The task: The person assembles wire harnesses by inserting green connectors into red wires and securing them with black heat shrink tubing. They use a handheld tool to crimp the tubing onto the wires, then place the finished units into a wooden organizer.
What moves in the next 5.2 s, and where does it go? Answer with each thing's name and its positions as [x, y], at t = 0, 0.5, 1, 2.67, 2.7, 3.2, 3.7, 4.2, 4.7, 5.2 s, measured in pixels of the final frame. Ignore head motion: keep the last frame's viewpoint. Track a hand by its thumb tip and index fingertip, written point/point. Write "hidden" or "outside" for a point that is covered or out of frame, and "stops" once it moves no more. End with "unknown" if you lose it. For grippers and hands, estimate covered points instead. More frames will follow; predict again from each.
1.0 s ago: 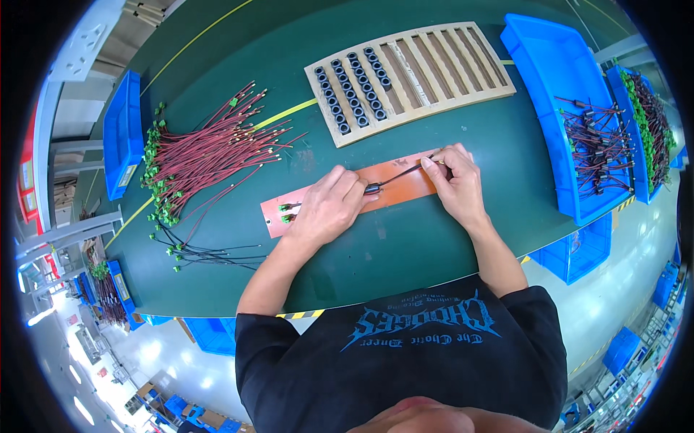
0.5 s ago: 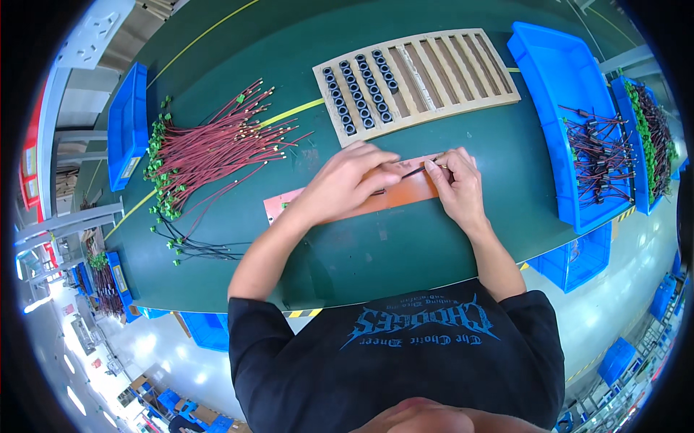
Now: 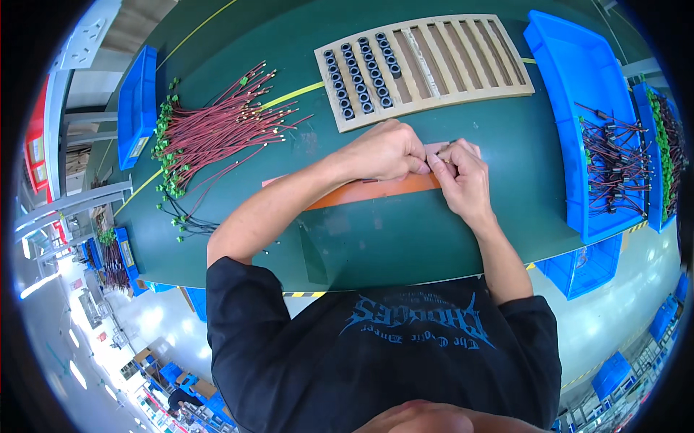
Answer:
red and black wire harness with black sleeve and green connectors: [374, 180] [413, 156] [419, 153] [359, 161] [356, 160] [336, 181] [342, 157] [359, 154] [352, 144] [322, 130]
left hand: [423, 168]/[414, 170] [424, 157]/[421, 162] [423, 156]/[419, 163] [356, 165]/[364, 161] [352, 165]/[360, 160] [339, 188]/[353, 167] [339, 165]/[365, 143] [362, 163]/[380, 144] [332, 136]/[371, 137] [314, 126]/[348, 124]
right hand: [434, 157]/[443, 165] [436, 152]/[433, 148] [436, 148]/[427, 147] [418, 118]/[414, 131] [408, 116]/[403, 129] [322, 93]/[316, 113] [343, 106]/[338, 94] [376, 52]/[352, 56] [375, 58]/[369, 65] [370, 51]/[351, 88]

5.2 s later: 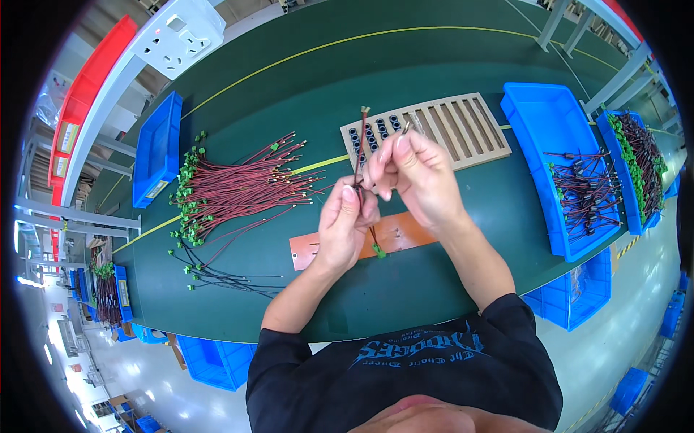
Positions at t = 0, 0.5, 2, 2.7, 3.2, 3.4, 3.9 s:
red and black wire harness with black sleeve and green connectors: [359, 192] [374, 200] [370, 199] [369, 205] [390, 211] stops
left hand: [350, 190]/[373, 190] [363, 198]/[386, 199] [355, 194]/[376, 197] [349, 194]/[382, 202] [377, 204]/[403, 210] stops
right hand: [398, 135]/[384, 160] [385, 130]/[362, 138] [396, 123]/[386, 144] [396, 121]/[370, 134] [385, 132]/[364, 144] [384, 129]/[359, 143] [388, 126]/[382, 149]

